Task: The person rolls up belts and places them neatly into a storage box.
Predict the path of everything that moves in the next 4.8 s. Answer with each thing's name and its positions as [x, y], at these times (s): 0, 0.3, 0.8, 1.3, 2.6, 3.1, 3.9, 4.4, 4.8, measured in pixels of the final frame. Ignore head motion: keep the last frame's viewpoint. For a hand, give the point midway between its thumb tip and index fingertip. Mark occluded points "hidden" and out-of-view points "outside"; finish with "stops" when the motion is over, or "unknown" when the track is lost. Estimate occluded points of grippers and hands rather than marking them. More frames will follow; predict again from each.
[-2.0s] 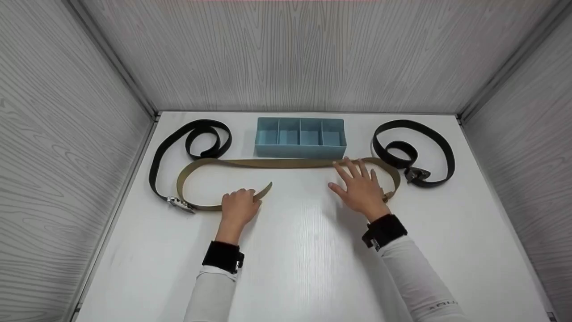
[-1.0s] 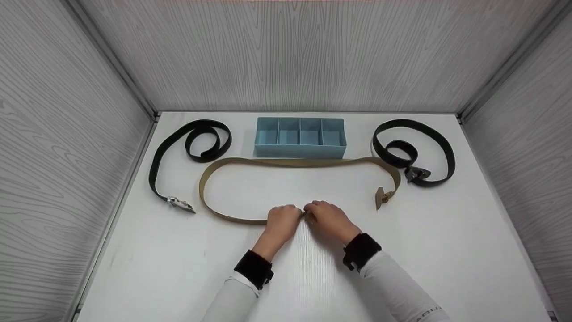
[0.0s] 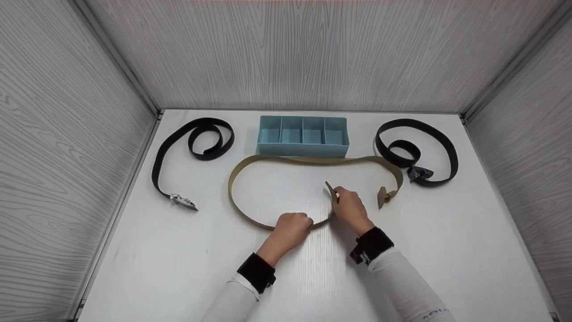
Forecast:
right hand: [330, 193] [328, 196] [316, 200] [327, 204] [314, 211] [311, 213] [311, 217] [317, 211] [313, 220]

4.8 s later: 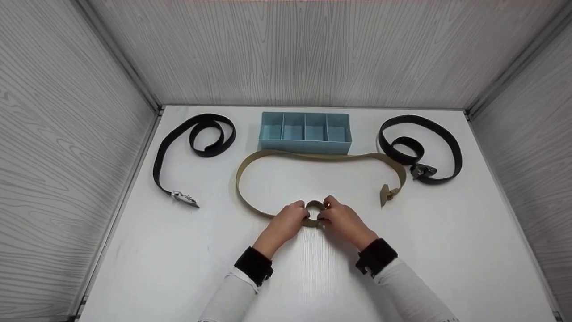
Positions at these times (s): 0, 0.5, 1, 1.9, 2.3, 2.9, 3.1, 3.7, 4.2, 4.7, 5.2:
tan canvas belt: [270, 153] [272, 153] [273, 154] [276, 154] [277, 154] [278, 154] [281, 154] [283, 155] [287, 156] stops
right hand: [315, 217] [319, 215] [318, 219] [316, 215] [314, 215] [315, 206] [319, 202] [318, 202] [318, 204] stops

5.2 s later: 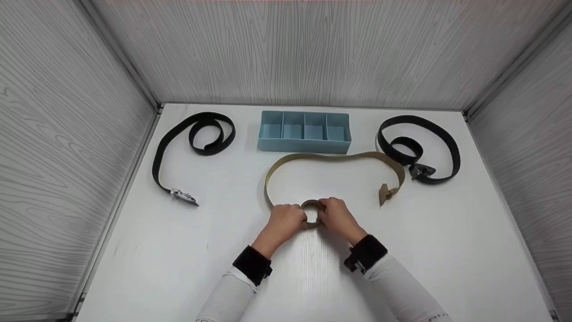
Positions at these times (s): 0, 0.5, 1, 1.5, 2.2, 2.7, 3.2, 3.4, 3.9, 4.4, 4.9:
tan canvas belt: [290, 157] [291, 161] [291, 153] [295, 151] [295, 155] [296, 186] [301, 170] [304, 168] [305, 168] [308, 171] [309, 173]
left hand: [301, 220] [272, 203] [276, 199] [283, 208] [247, 196] [238, 194] [261, 197] [268, 199] [277, 200] stops
right hand: [316, 206] [314, 208] [300, 211] [293, 209] [399, 189] [434, 205] [403, 196] [342, 206] [293, 203] [290, 200] [294, 204]

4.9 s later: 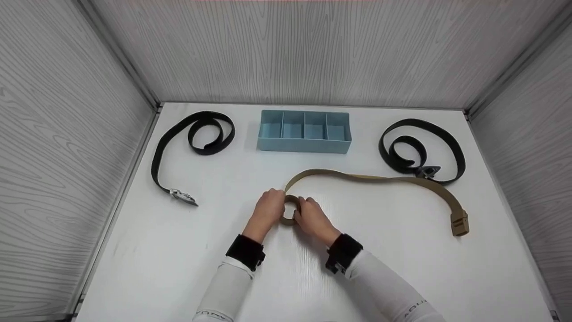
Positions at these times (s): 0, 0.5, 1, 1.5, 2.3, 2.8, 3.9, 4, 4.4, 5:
tan canvas belt: [309, 173] [310, 176] [308, 178] [307, 181] [306, 190] stops

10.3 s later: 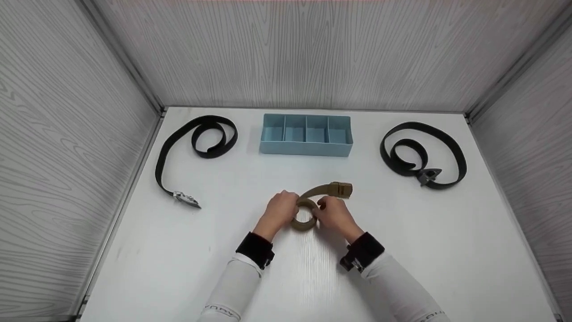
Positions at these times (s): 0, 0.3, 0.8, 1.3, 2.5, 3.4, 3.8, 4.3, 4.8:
tan canvas belt: [307, 203] [308, 204] [308, 204] [309, 205] [317, 207] [315, 207] [317, 206] [328, 194] [332, 183]
left hand: [291, 204] [292, 203] [292, 205] [294, 204] [307, 189] [310, 186] [309, 188] [292, 160] [284, 147]
right hand: [311, 205] [310, 206] [310, 205] [311, 210] [316, 196] [311, 192] [316, 191] [327, 181] [329, 169]

